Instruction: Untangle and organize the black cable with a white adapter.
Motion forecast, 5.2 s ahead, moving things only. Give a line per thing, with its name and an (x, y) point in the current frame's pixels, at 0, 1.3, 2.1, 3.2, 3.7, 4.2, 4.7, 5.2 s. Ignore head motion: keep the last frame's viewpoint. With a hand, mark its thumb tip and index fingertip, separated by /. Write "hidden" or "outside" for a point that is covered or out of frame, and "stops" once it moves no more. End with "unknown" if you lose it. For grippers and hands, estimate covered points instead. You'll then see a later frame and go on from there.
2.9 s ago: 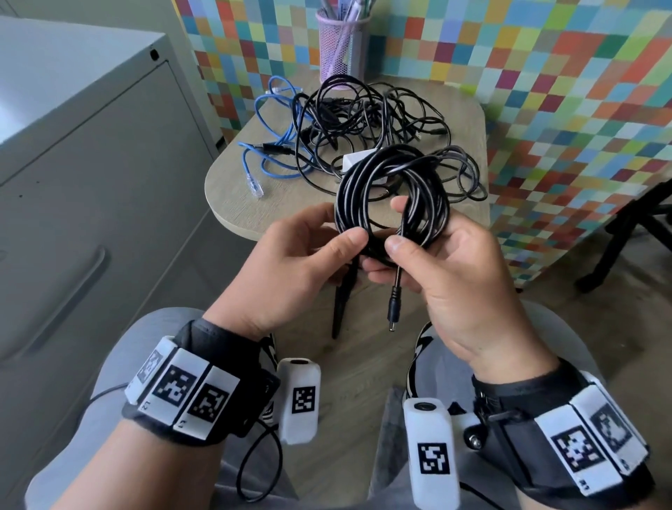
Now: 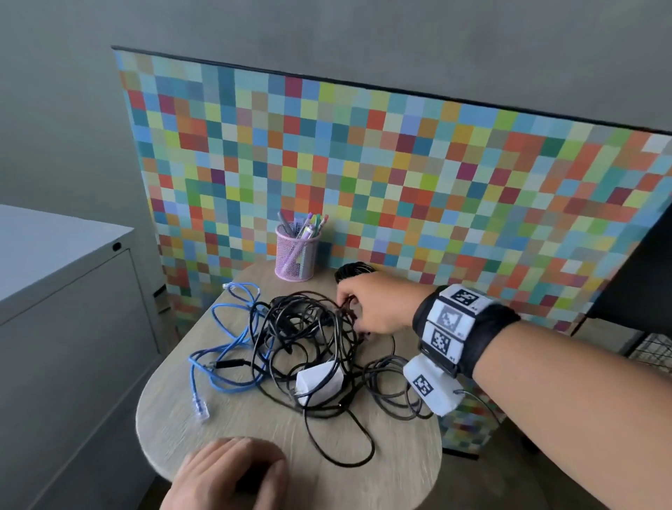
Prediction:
black cable with white adapter: (320, 383) (294, 437) (316, 401) (323, 369) (369, 373) (297, 379) (273, 361) (320, 367)
tangled thin black cables: (304, 336) (311, 348) (333, 356) (306, 337) (327, 347) stops

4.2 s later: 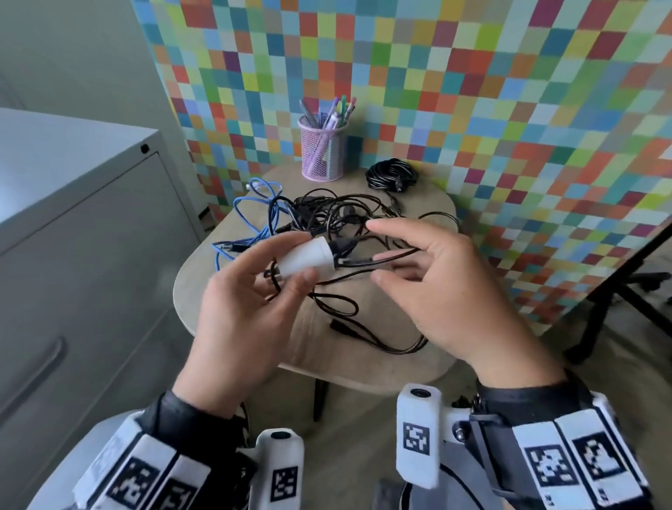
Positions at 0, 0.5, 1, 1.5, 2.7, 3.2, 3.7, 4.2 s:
black cable with white adapter: (310, 259) (280, 236) (334, 249) (371, 271) (365, 288) (336, 269) (313, 271) (318, 293)
left hand: (317, 270)/(319, 243) (269, 245)/(270, 223) (318, 282)/(314, 239) (310, 289)/(325, 266) (336, 282)/(336, 270) (303, 263)/(318, 251) (290, 258)/(295, 239) (305, 266)/(299, 221)
right hand: (376, 270)/(366, 218) (396, 261)/(372, 266) (415, 231)/(410, 251) (449, 207)/(440, 216) (407, 251)/(367, 245) (406, 212)/(406, 223) (428, 232)/(442, 177) (345, 276)/(341, 288)

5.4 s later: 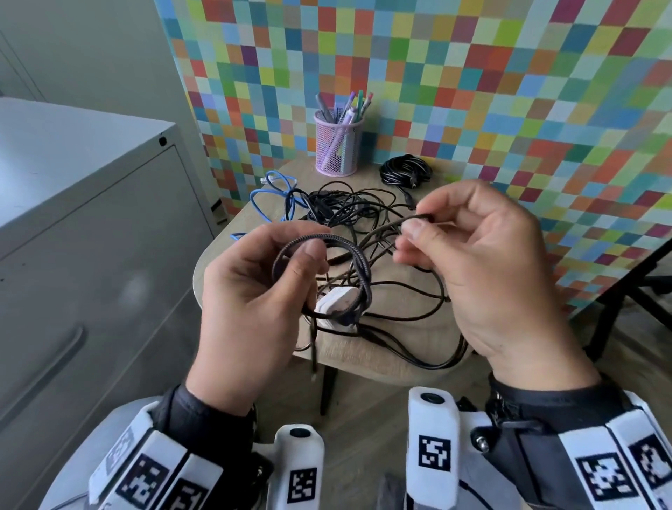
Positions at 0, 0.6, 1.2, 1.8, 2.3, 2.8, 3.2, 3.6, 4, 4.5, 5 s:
black cable with white adapter: (336, 289) (334, 291) (333, 288) (337, 287) (343, 292) (346, 297) (353, 296) (361, 287) (360, 298) (355, 296) (350, 279)
left hand: (319, 248)/(326, 237) (328, 257)/(331, 240) (332, 257)/(339, 251) (310, 247)/(323, 230) (314, 238)/(326, 250) (311, 245)/(321, 256) (331, 255)/(327, 267) (306, 243)/(298, 264) (359, 277)/(308, 310) (364, 272)/(366, 272) (297, 234)/(316, 212)
right hand: (408, 225)/(422, 215) (396, 268)/(382, 254) (341, 313)/(390, 289) (425, 222)/(400, 198) (436, 201)/(438, 211) (382, 273)/(386, 262) (403, 260)/(398, 265) (479, 184)/(471, 193) (384, 272)/(377, 248) (393, 247)/(393, 262) (474, 207)/(458, 213)

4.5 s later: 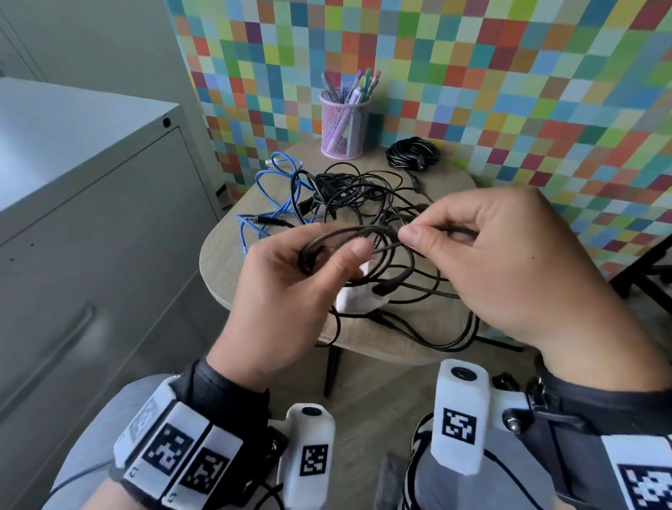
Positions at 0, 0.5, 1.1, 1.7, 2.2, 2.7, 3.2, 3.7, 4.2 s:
black cable with white adapter: (362, 273) (357, 257) (358, 261) (380, 250) (389, 267) (408, 261) (334, 313) (315, 378) (330, 337)
left hand: (372, 249)/(374, 249) (304, 212)/(323, 189) (292, 209)/(312, 197) (319, 231)/(310, 171) (359, 270)/(374, 221) (316, 209)/(356, 242) (349, 237)/(377, 247) (360, 253)/(394, 287) (296, 211)/(354, 189)
right hand: (401, 225)/(400, 240) (485, 184)/(467, 190) (434, 245)/(433, 250) (372, 258)/(372, 217) (375, 218)/(397, 251) (378, 209)/(418, 236) (393, 209)/(393, 183) (447, 203)/(434, 192) (380, 231)/(370, 234)

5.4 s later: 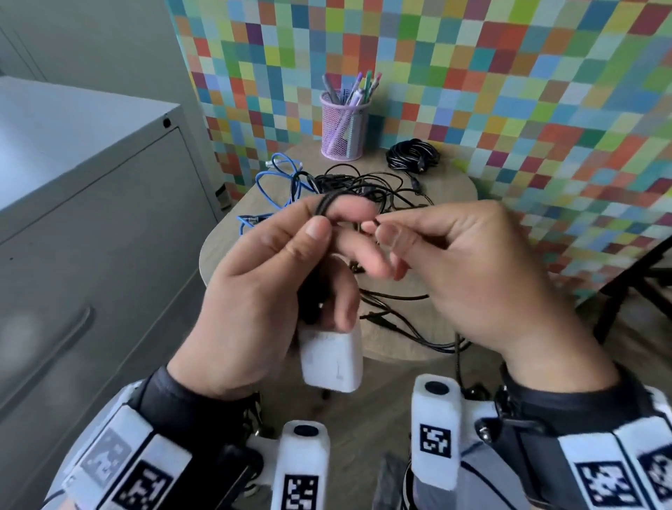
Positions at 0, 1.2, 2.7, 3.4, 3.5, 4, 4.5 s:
black cable with white adapter: (330, 347) (327, 366) (349, 345) (338, 214) (344, 216) (335, 366) (366, 311)
left hand: (321, 222)/(369, 218) (370, 268)/(393, 317) (354, 241)/(389, 267) (345, 227)/(369, 209) (356, 233)/(375, 233) (366, 273)/(373, 321) (370, 244)/(387, 274)
right hand: (377, 225)/(363, 227) (394, 257)/(407, 257) (403, 226)/(396, 219) (352, 296)/(364, 313) (364, 297)/(361, 310) (371, 296)/(363, 289) (392, 227)/(398, 273)

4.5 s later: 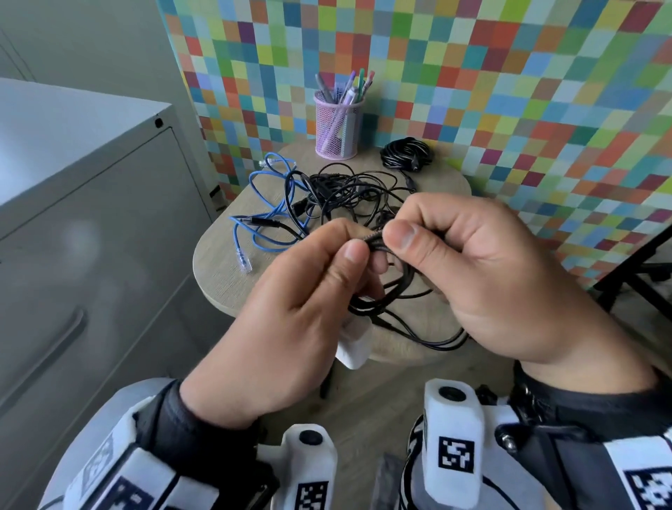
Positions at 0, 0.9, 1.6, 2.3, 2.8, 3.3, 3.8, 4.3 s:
black cable with white adapter: (360, 310) (335, 291) (331, 287) (325, 276) (336, 290) (335, 284) (334, 289) (340, 254)
left hand: (363, 243)/(381, 273) (310, 217)/(338, 248) (317, 213)/(344, 254) (302, 207)/(335, 225) (326, 214)/(346, 260) (310, 215)/(330, 258) (310, 208)/(338, 243) (325, 211)/(341, 246)
right hand: (385, 225)/(391, 272) (366, 222)/(351, 207) (359, 263)/(350, 204) (349, 242)/(378, 240) (345, 256)/(357, 223) (381, 229)/(376, 211) (335, 233)/(330, 244) (367, 233)/(359, 201)

